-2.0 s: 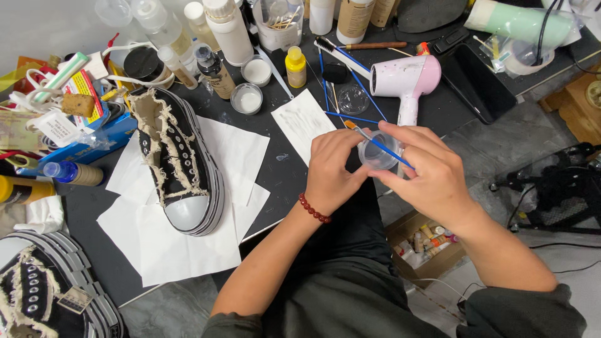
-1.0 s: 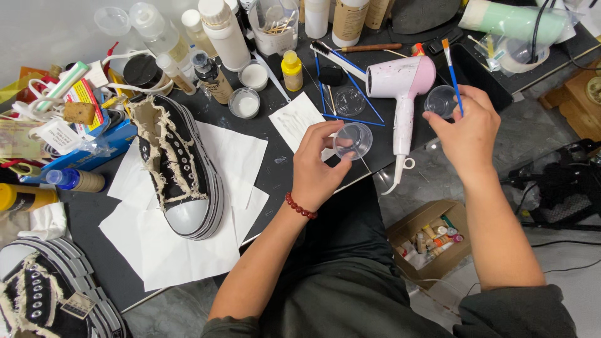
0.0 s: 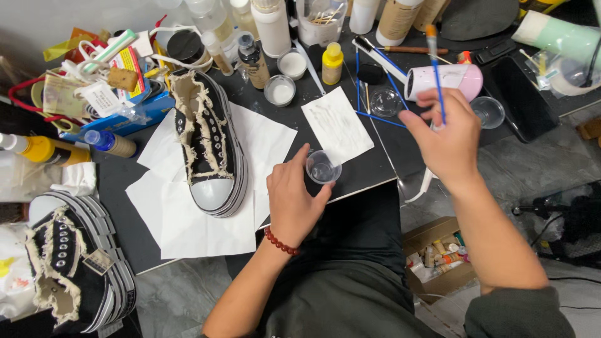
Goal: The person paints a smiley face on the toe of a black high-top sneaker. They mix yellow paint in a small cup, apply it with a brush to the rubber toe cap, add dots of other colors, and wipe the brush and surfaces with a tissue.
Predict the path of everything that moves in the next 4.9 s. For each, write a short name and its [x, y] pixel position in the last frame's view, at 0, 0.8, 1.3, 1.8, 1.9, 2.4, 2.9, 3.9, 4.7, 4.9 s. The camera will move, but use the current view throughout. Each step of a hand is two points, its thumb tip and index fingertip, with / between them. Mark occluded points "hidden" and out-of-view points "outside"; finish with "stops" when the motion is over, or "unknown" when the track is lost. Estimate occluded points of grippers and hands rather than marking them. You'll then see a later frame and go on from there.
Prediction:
clear plastic cup: [323, 167] [307, 174] stops
blue paintbrush with orange bristles: [438, 78] [332, 79] [323, 193] [336, 167] [328, 158] [344, 144] [331, 118] [353, 124] [376, 160] [390, 170]
yellow paint bottle with flip cap: [332, 64] [306, 123] [276, 221] [279, 231] [280, 230] [263, 218] [265, 212] [264, 203] [279, 163] [281, 159]
left hand: [331, 184]/[306, 144] [292, 193]/[275, 176] [303, 227]/[293, 198] [305, 236]/[295, 215] [304, 234]/[296, 213] [289, 220]/[275, 203] [290, 217]/[276, 200] [290, 210]/[271, 191] [281, 172]/[288, 158] [289, 170]/[294, 156]
right hand: [404, 116]/[421, 102] [316, 133]/[319, 106] [297, 215]/[309, 208] [306, 197]/[324, 210] [309, 195]/[327, 205] [346, 159]/[347, 179] [335, 141]/[350, 146] [346, 155]/[361, 155] [385, 214]/[380, 169] [401, 194]/[391, 177]

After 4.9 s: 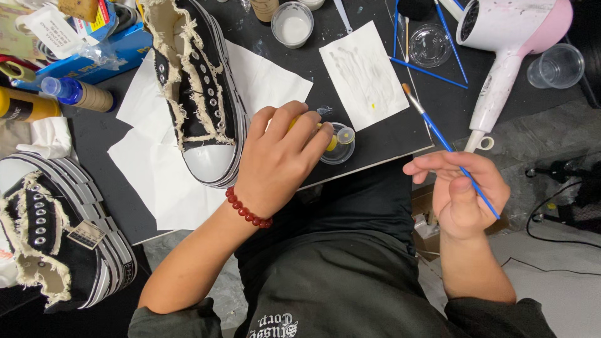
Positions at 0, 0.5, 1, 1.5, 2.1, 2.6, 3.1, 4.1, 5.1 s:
blue paintbrush with orange bristles: [450, 150] [450, 150] [449, 150] [451, 151] [451, 151] [452, 152] [450, 152] [447, 150] [362, 111]
yellow paint bottle with flip cap: [313, 134] [314, 134] [317, 135] [317, 137] [316, 138] [316, 138] [316, 138] [316, 138] [309, 59]
left hand: [316, 140]/[325, 124] [319, 141]/[328, 127] [322, 143]/[331, 130] [323, 143]/[332, 131] [322, 143]/[329, 133] [322, 144]/[328, 135] [321, 144]/[328, 135] [318, 140]/[327, 127] [325, 73]/[305, 39]
right hand: [462, 185]/[448, 157] [479, 169]/[452, 152] [480, 166]/[451, 149] [484, 167]/[453, 151] [485, 167]/[452, 151] [486, 167]/[452, 152] [485, 168]/[451, 151] [485, 166]/[450, 151] [357, 103]/[354, 116]

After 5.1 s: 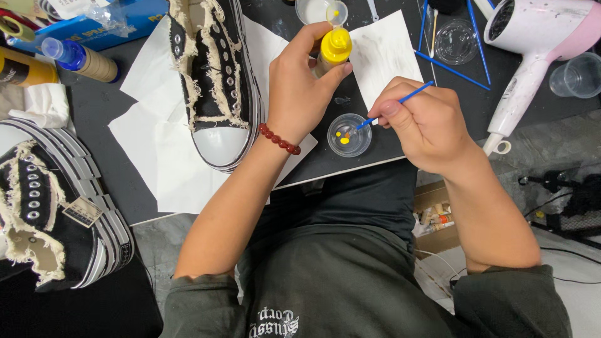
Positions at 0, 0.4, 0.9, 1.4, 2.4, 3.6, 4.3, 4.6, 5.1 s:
blue paintbrush with orange bristles: [387, 110] [379, 114] [376, 118] [383, 123] [387, 129] [259, 209] [255, 213] [256, 211] [257, 195]
left hand: [348, 67]/[332, 29] [352, 68]/[337, 21] [353, 67]/[325, 9] [344, 70]/[309, 11] [246, 188]/[232, 181] [250, 206]/[246, 195] [251, 215]/[236, 200] [254, 214]/[234, 201] [242, 225]/[220, 218]
right hand: [383, 101]/[377, 114] [373, 109]/[370, 118] [370, 114]/[369, 122] [377, 115]/[375, 124] [384, 123]/[380, 130] [281, 238]/[272, 220] [270, 229]/[267, 226] [271, 226]/[268, 224] [274, 226]/[270, 222]

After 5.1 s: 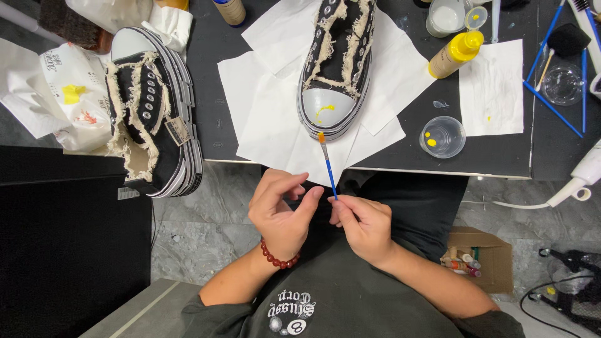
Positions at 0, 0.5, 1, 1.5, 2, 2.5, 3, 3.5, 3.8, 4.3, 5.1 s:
blue paintbrush with orange bristles: [329, 169] [346, 152] [340, 169] [343, 168] [334, 167] [324, 159] [314, 154] [343, 156] [359, 147] [321, 182] [326, 170]
left hand: [322, 186]/[309, 172] [335, 164]/[324, 142] [343, 171]/[335, 151] [353, 177]/[341, 150] [329, 174]/[318, 152] [327, 157]/[321, 138] [303, 156]/[296, 142] [345, 156]/[338, 134] [364, 171]/[350, 130] [322, 172]/[316, 156] [323, 171]/[317, 145]
right hand: [336, 202]/[332, 198] [347, 192]/[341, 190] [340, 203]/[336, 200] [341, 194]/[334, 195] [339, 202]/[335, 200] [330, 195]/[327, 194] [319, 194]/[319, 195] [343, 193]/[340, 191] [367, 183]/[365, 183] [321, 216]/[321, 216] [330, 204]/[329, 202]

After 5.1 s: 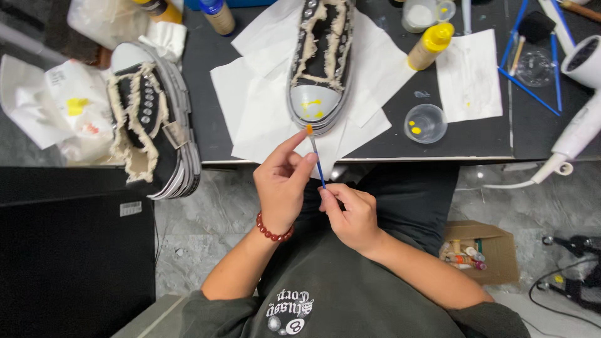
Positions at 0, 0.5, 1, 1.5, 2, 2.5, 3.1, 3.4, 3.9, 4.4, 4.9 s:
blue paintbrush with orange bristles: [317, 160] [503, 99] [555, 78] [541, 74] [495, 73] [511, 89] [518, 73] [519, 72] [520, 75] [542, 79] hidden
white tissue: [25, 98] [25, 98] [25, 98] [25, 98] [25, 98] outside [160, 121] [238, 140] [361, 169] [341, 196] [313, 234]
left hand: [313, 158]/[307, 135] [308, 161]/[371, 139] [331, 244]/[415, 243] [269, 101]/[326, 53] [60, 90]/[11, 67] outside [334, 195]/[357, 197] [372, 186]/[396, 182] [320, 152]/[354, 151] [361, 267]/[384, 259] [301, 235]/[301, 224]
right hand: [323, 191]/[323, 190] [497, 146]/[483, 151] [535, 127]/[519, 131] [527, 121]/[512, 126] [507, 115]/[494, 112] [510, 114]/[496, 120] [517, 115]/[503, 120] [514, 115]/[501, 115] [517, 116]/[503, 118] [526, 122]/[510, 131] [545, 124]/[530, 132]

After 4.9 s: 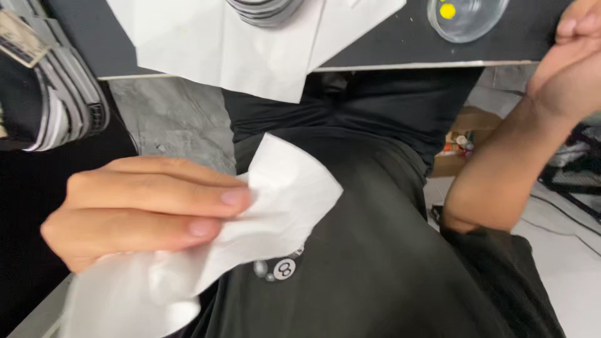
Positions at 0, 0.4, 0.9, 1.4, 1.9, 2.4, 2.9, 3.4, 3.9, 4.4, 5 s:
blue paintbrush with orange bristles: hidden hidden hidden outside outside outside outside outside outside outside [477, 27]
white tissue: [244, 225] [408, 303] [373, 227] [317, 153] [330, 179] [384, 150] [353, 163] [306, 171] [328, 174] [125, 54] outside
left hand: [203, 261]/[211, 230] outside [309, 246]/[349, 237] [300, 149]/[306, 150] [331, 150]/[336, 147] [378, 138]/[384, 124] [338, 100]/[348, 69] [331, 157]/[341, 98] [321, 189]/[347, 156] [99, 35]/[75, 39] outside
right hand: outside/[575, 28] [574, 39]/[544, 54] [585, 36]/[550, 49] [558, 23]/[548, 23] [520, 40]/[528, 25] [376, 155]/[382, 118] [364, 199]/[379, 196] [301, 209]/[284, 189] [332, 195]/[329, 186] [524, 22]/[535, 5] [540, 42]/[543, 20]

